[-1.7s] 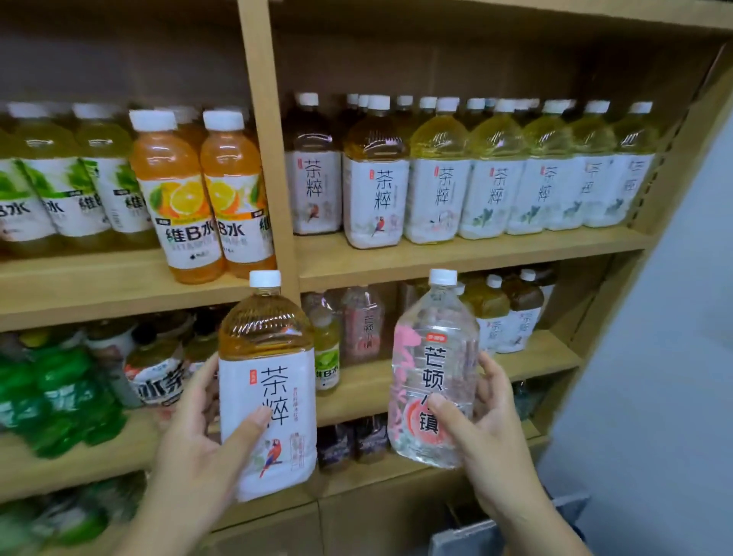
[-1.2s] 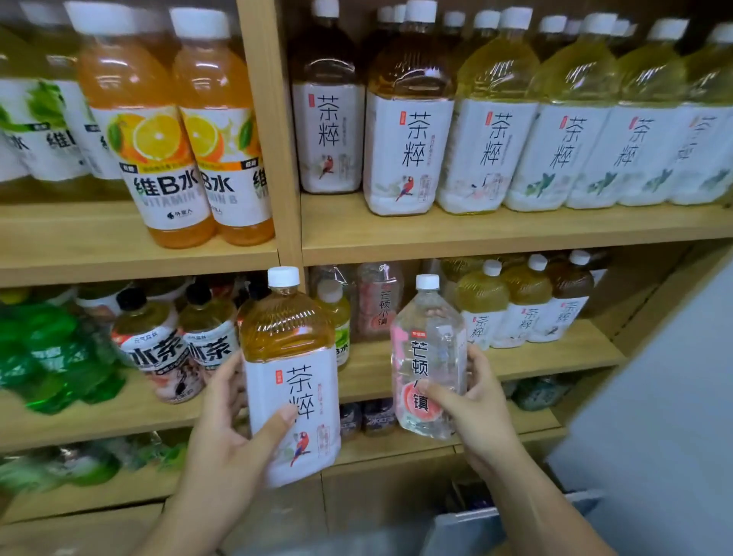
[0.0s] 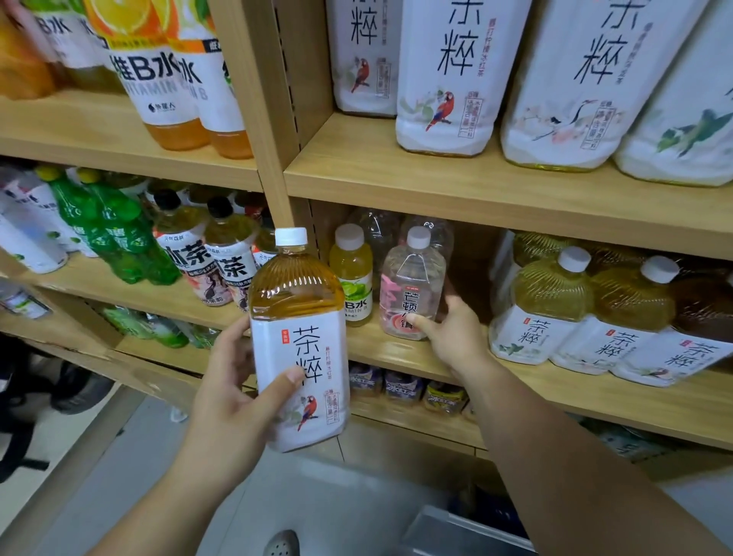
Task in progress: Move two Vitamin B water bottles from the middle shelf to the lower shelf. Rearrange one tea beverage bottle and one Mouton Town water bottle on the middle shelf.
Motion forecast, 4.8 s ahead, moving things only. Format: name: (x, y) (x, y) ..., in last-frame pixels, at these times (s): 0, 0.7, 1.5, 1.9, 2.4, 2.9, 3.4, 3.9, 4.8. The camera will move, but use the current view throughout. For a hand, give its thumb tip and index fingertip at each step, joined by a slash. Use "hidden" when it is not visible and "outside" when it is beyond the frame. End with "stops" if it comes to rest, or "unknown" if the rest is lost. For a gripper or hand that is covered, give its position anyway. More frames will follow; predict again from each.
large amber tea bottle with parrot label: (300, 344) (432, 357) outside outside outside outside outside outside outside
left hand: (300, 377)/(267, 318) (435, 393)/(413, 317) outside outside (612, 364)/(673, 317) (581, 353)/(646, 320) (584, 358)/(647, 321) (416, 337)/(406, 298) (373, 262)/(348, 255)
right hand: (403, 315)/(428, 301) (482, 350)/(479, 320) outside outside (694, 421)/outside (716, 393)/outside (702, 394)/outside (510, 342)/(513, 319) (404, 289)/(422, 281)

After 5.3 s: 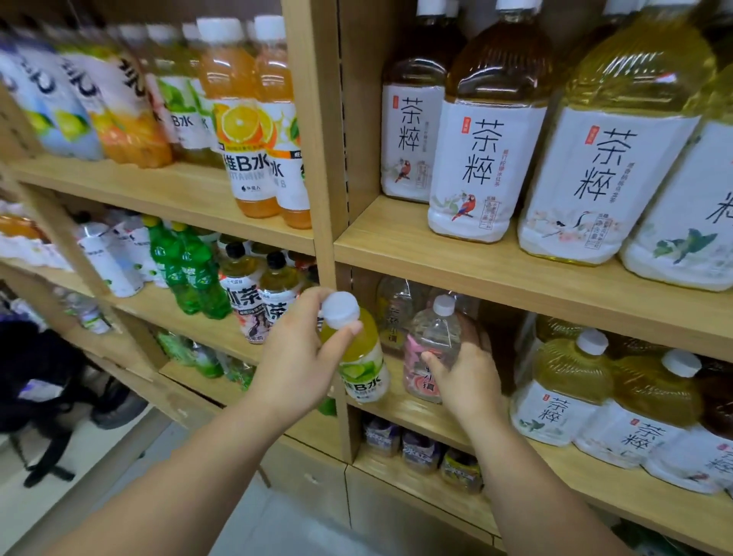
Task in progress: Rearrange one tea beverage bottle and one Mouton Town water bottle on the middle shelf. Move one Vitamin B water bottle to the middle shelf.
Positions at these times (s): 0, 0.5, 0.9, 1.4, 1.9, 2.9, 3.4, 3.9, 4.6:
lime Vitamin B water bottle: (356, 350) (276, 311) (88, 215) (104, 119) (153, 110) (115, 94) stops
left hand: (356, 320)/(341, 296) (244, 261)/(234, 245) (23, 152)/(10, 105) (68, 94)/(61, 46) (131, 110)/(109, 57) (53, 95)/(44, 53) outside outside outside
right hand: (424, 351)/(447, 346) (251, 344)/(282, 279) (62, 236)/(85, 173) (82, 125)/(100, 90) (148, 142)/(170, 120) (102, 89)/(150, 67) outside outside outside

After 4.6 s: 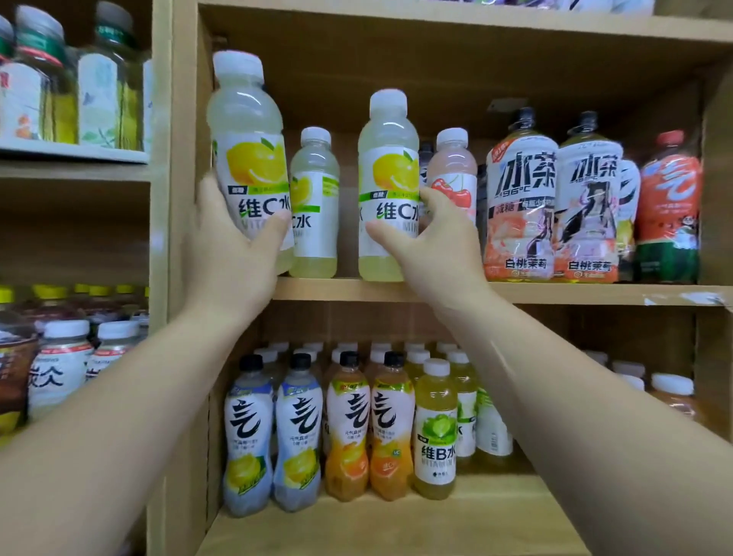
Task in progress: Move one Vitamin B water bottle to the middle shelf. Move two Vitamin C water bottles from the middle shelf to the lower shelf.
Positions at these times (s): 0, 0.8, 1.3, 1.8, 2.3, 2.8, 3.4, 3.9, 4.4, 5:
lemon Vitamin C water bottle: (251, 164) (479, 433) (506, 441) (514, 442) stops
lemon Vitamin C water bottle: (389, 186) (567, 442) (561, 454) (553, 440) (559, 453) stops
pale green citrus Vitamin C water bottle: (314, 204) (314, 204) (314, 204) (314, 204) (314, 204) (314, 204) (314, 198) (313, 209) (391, 446) (398, 449)
pink cherry Vitamin C water bottle: (452, 189) (452, 189) (452, 189) (452, 189) (452, 189) (452, 189) (451, 197) (490, 208) (473, 436) (467, 453)
left hand: (283, 208)/(245, 184) (500, 479)/(463, 418) (529, 484)/(477, 425) (521, 494)/(468, 424) (378, 431)/(351, 392) (325, 316)/(309, 297) (343, 234)/(297, 195) (345, 252)/(271, 178) (412, 502)/(363, 421) (405, 519)/(378, 445)
right hand: (368, 221)/(395, 198) (559, 487)/(588, 425) (558, 497)/(579, 432) (543, 493)/(575, 444) (420, 430)/(439, 384) (393, 307)/(395, 298) (422, 233)/(475, 176) (460, 244)/(522, 172) (447, 481)/(507, 413) (461, 532)/(490, 456)

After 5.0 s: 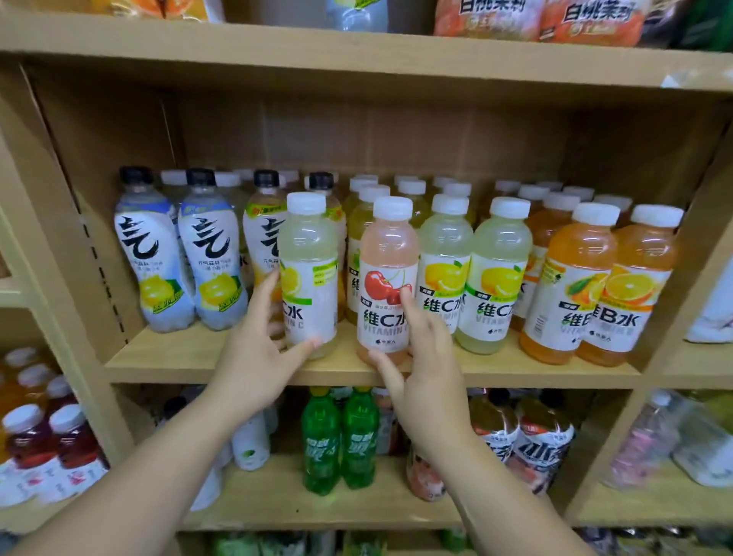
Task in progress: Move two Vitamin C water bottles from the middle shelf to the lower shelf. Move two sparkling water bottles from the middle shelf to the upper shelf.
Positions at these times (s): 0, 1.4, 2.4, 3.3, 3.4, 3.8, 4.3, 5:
pale green citrus Vitamin C water bottle: (308, 275) (340, 272) stops
blue lemon sparkling water bottle: (153, 251) (148, 254) (142, 268) outside outside outside outside outside
blue lemon sparkling water bottle: (213, 251) (215, 255) (220, 268) (503, 11) (541, 15) (544, 25) outside outside
left hand: (320, 340)/(284, 270) (170, 221)/(108, 152) (160, 275)/(122, 212) outside outside outside outside outside
right hand: (373, 352)/(409, 285) (173, 198)/(200, 127) (181, 265)/(188, 181) outside outside outside outside outside

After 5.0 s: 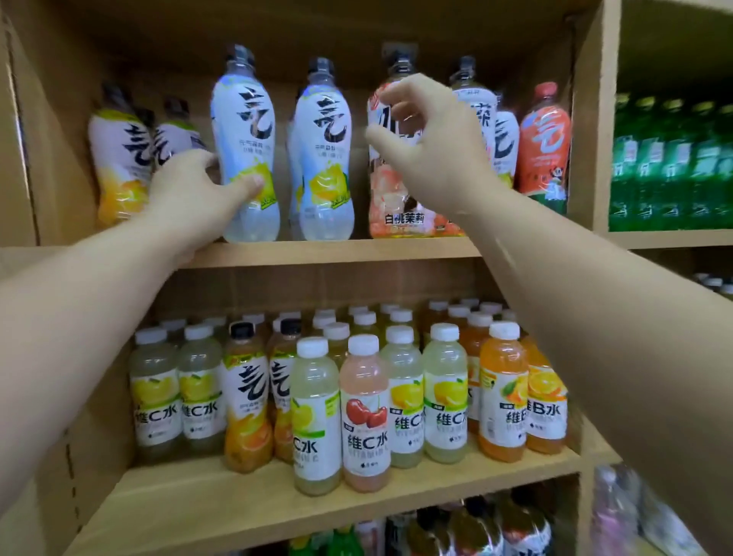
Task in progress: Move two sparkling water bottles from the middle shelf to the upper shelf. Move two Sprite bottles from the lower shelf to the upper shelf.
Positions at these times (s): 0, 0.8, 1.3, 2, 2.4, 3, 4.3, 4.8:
blue lemon sparkling water bottle: (245, 147) (234, 164) stops
left hand: (270, 172)/(243, 173) (351, 459)/(327, 426) outside outside outside outside outside outside
right hand: (372, 128)/(379, 109) (427, 439)/(424, 416) outside outside outside outside outside outside

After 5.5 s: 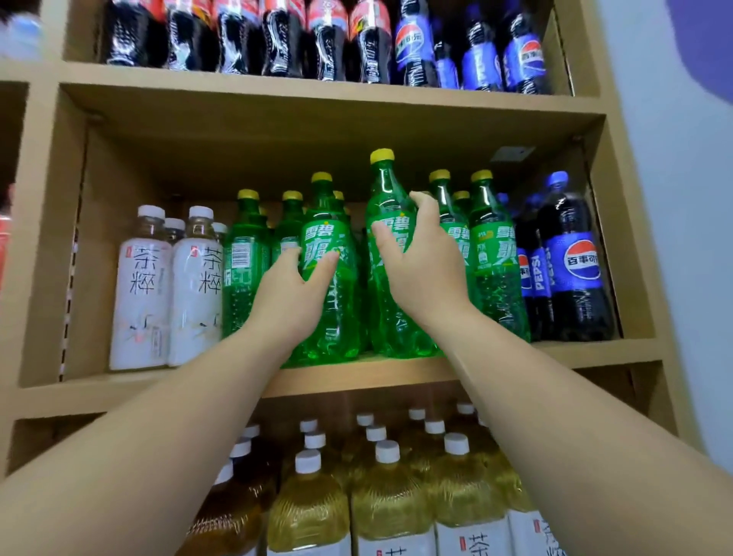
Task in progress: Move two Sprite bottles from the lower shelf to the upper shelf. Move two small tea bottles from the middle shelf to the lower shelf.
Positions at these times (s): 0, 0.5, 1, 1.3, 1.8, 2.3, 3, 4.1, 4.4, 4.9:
green Sprite bottle with yellow cap: (330, 269) (342, 265) (349, 267) (350, 268) (323, 242) hidden hidden hidden hidden hidden
green Sprite bottle with yellow cap: (395, 254) (392, 260) (397, 265) (398, 264) (373, 263) hidden hidden hidden hidden hidden
left hand: (334, 247)/(299, 239) (354, 265)/(315, 238) (365, 301)/(327, 239) (366, 298)/(323, 238) (203, 306)/(191, 234) outside outside outside outside outside
right hand: (380, 222)/(414, 193) (382, 296)/(406, 237) (392, 307)/(409, 250) (389, 308)/(408, 255) (244, 295)/(264, 262) outside outside outside outside outside

